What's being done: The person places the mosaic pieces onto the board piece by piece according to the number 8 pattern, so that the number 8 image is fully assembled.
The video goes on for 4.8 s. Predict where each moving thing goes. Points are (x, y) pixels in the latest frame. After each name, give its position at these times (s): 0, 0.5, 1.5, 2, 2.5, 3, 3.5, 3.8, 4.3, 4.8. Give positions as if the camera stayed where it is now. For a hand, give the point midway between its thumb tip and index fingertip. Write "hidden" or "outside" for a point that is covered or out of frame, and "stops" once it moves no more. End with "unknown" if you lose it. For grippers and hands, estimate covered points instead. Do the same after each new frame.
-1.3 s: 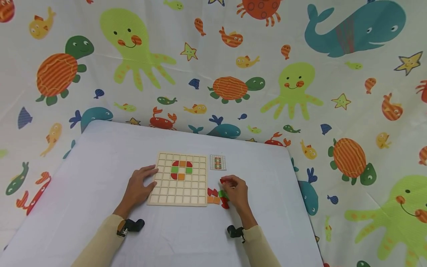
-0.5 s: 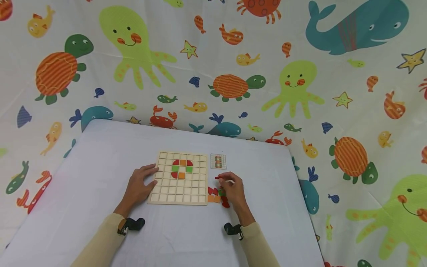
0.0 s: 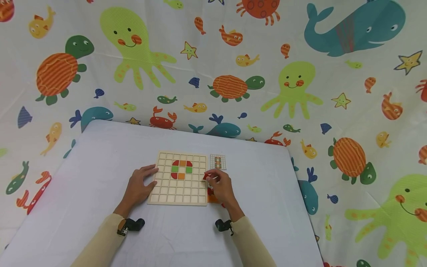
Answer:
red quarter-circle tile: (206, 177) (191, 176) stops
red quarter-circle tile: (209, 191) (209, 191) (209, 191) (209, 191) (211, 189) (213, 189) (204, 186) (191, 185) (176, 182) (173, 183)
right hand: (201, 177) (187, 176) (185, 174) (204, 175) (204, 190) (207, 191) (201, 184) (188, 183) (172, 180) (170, 181)

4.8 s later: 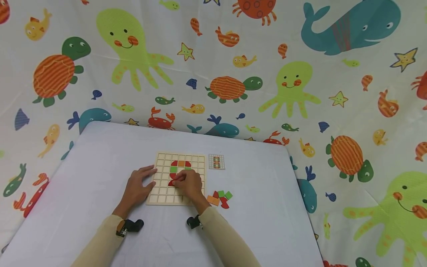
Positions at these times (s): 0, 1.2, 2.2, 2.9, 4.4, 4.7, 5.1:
orange square tile: (216, 202) (216, 202) (216, 202) (215, 201) (188, 188) (182, 184) (180, 183)
right hand: (168, 182) (183, 181) (215, 191) (213, 204) (185, 188) (178, 185) (176, 184)

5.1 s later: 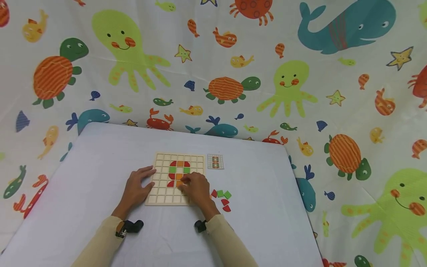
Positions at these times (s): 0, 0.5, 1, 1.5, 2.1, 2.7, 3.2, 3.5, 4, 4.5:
red quarter-circle tile: (214, 194) (214, 194) (214, 193) (214, 192) (211, 189) (208, 186) (208, 185) (203, 183) (195, 178) (189, 179)
right hand: (175, 184) (175, 183) (193, 180) (207, 191) (210, 192) (205, 189) (203, 185) (199, 184) (189, 179) (186, 179)

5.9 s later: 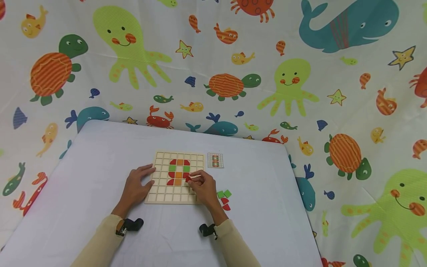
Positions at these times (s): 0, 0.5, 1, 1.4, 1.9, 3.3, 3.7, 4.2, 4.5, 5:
green square tile: (228, 194) (228, 194) (228, 194) (228, 194) hidden (227, 193) (217, 185) (193, 184) (178, 186) (170, 188)
right hand: (184, 180) (183, 182) (182, 183) (186, 181) (210, 179) (224, 192) (215, 184) (191, 182) (177, 185) (168, 186)

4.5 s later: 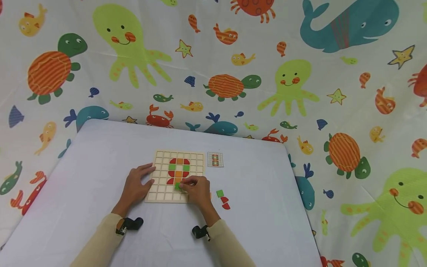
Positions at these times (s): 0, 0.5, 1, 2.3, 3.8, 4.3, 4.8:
green square tile: (177, 185) (170, 188) stops
red quarter-circle tile: (226, 206) (226, 206) (226, 206) hidden (225, 206) (226, 205) (211, 203)
right hand: (176, 184) (167, 185) (166, 186) (200, 186) (221, 204) (223, 206) (207, 202)

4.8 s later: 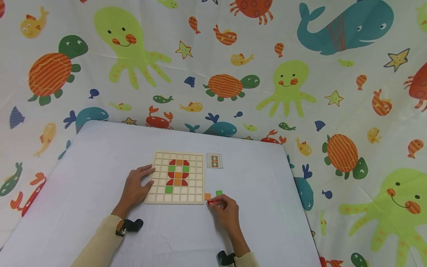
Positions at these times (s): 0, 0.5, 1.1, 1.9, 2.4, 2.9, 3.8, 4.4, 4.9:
red quarter-circle tile: (211, 203) (187, 202) (174, 195) (168, 196) stops
right hand: (207, 203) (186, 201) (171, 194) (166, 194) (165, 195) (180, 189) (204, 197) (204, 197) (201, 192)

